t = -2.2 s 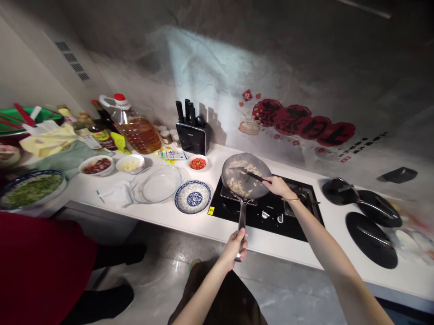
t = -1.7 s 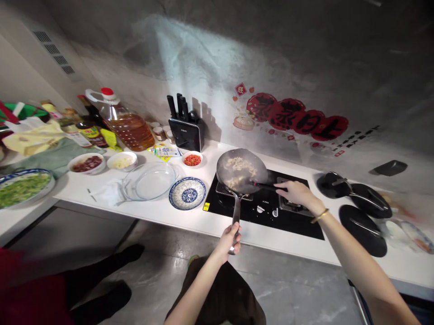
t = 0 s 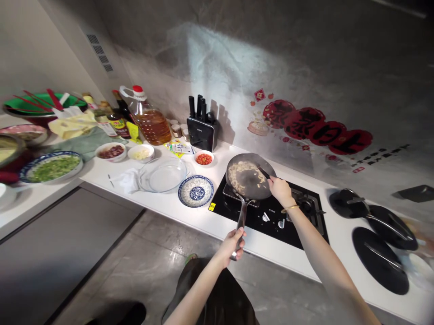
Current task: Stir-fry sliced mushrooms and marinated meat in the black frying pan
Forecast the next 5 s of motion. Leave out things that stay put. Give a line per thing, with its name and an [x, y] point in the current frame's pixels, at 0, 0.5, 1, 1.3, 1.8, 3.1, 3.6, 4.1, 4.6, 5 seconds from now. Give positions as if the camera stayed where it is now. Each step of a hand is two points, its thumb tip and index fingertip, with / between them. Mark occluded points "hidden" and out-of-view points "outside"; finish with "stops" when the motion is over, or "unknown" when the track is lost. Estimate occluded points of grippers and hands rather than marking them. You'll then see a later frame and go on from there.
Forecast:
black spatula with red band: [264, 173] [261, 186] [289, 189] [264, 174] [274, 174] [262, 186] [260, 181] [287, 194] [260, 182] [271, 187]
right hand: [268, 182]/[268, 180] [275, 192]/[272, 188] [303, 192]/[300, 191] [273, 182]/[272, 180] [281, 180]/[280, 178] [278, 193]/[274, 188] [270, 187]/[269, 182] [303, 196]/[300, 193] [272, 189]/[271, 184] [290, 206]/[285, 210]

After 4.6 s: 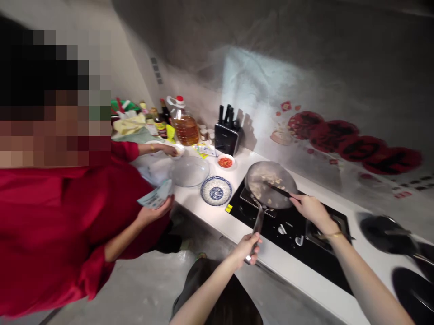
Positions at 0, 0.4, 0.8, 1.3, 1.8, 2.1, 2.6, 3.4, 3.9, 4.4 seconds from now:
black spatula with red band: [280, 190] [291, 197] [287, 202] [306, 203] [311, 214] [283, 194] [308, 206] [293, 204] [295, 206] [296, 196]
right hand: [293, 199]/[291, 194] [312, 219]/[305, 223] [307, 227]/[301, 230] [335, 226]/[333, 221] [333, 228]/[327, 221] [297, 208]/[296, 201] [320, 212]/[316, 210] [306, 212]/[303, 208] [313, 218]/[308, 215] [313, 209]/[311, 205]

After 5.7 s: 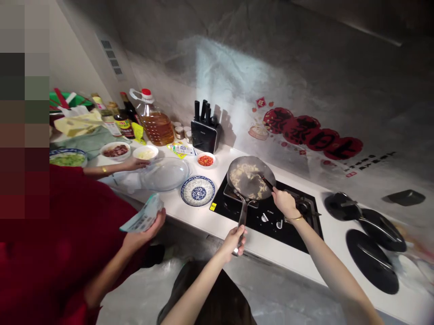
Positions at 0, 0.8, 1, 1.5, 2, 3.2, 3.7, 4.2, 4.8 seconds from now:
black spatula with red band: [267, 183] [266, 185] [277, 199] [272, 189] [259, 179] [266, 189] [267, 190] [271, 198] [280, 190]
right hand: [275, 193]/[274, 189] [281, 192]/[278, 190] [290, 202]/[285, 198] [285, 202]/[283, 196] [264, 188]/[262, 183] [279, 195]/[276, 191] [283, 200]/[281, 194] [280, 227]/[275, 225] [295, 227]/[298, 214]

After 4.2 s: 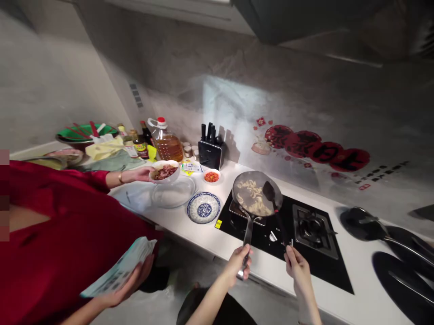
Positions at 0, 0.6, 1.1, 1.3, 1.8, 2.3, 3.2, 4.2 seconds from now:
black spatula with red band: [277, 212] [284, 203] [272, 204] [268, 204] [265, 205] [267, 194] [269, 189] [277, 195]
white bowl of marinated meat: [165, 172] [165, 172] [193, 175] [192, 176] [224, 188] [247, 180] [248, 175] hidden
left hand: [250, 240]/[252, 251] [246, 238]/[250, 247] [194, 180]/[183, 181] [195, 184]/[184, 180] [219, 191]/[211, 180] [240, 177]/[236, 170] [240, 168]/[238, 170] unknown
right hand: [288, 245]/[284, 243] [303, 244]/[306, 230] [290, 245]/[294, 231] [284, 243]/[288, 229] [299, 244]/[295, 227] [303, 225]/[292, 208] [307, 222]/[293, 206] [287, 206]/[286, 211]

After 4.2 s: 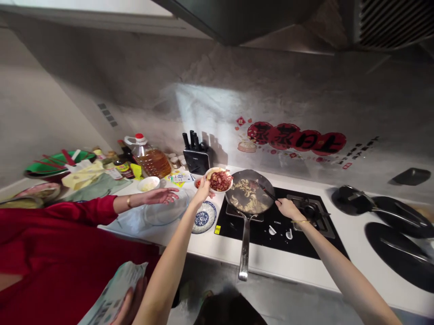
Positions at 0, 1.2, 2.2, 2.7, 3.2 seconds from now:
right hand: [278, 201]/[278, 206] [285, 212]/[282, 205] [276, 204]/[274, 201] [270, 202]/[269, 199] [280, 202]/[275, 197]

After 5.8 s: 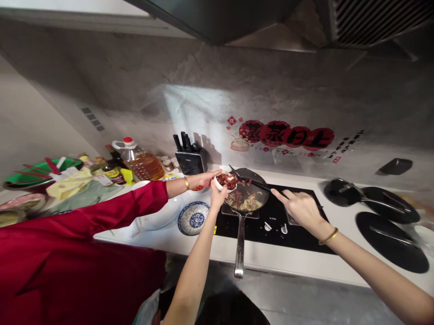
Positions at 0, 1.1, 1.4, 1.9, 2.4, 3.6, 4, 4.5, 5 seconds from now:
black spatula with red band: [252, 182] [252, 186] [261, 182] [258, 200] [260, 197] [253, 193] [248, 187] [257, 189] [246, 193]
white bowl of marinated meat: [226, 181] [226, 184] [226, 183] [224, 177] [110, 206] stops
right hand: [290, 200]/[274, 190] [291, 200]/[275, 192] [292, 202]/[285, 192] [277, 216]/[273, 216] [273, 208]/[271, 214] [264, 203]/[262, 198] [259, 194]/[257, 190] [271, 194]/[269, 191] [263, 200]/[258, 194]

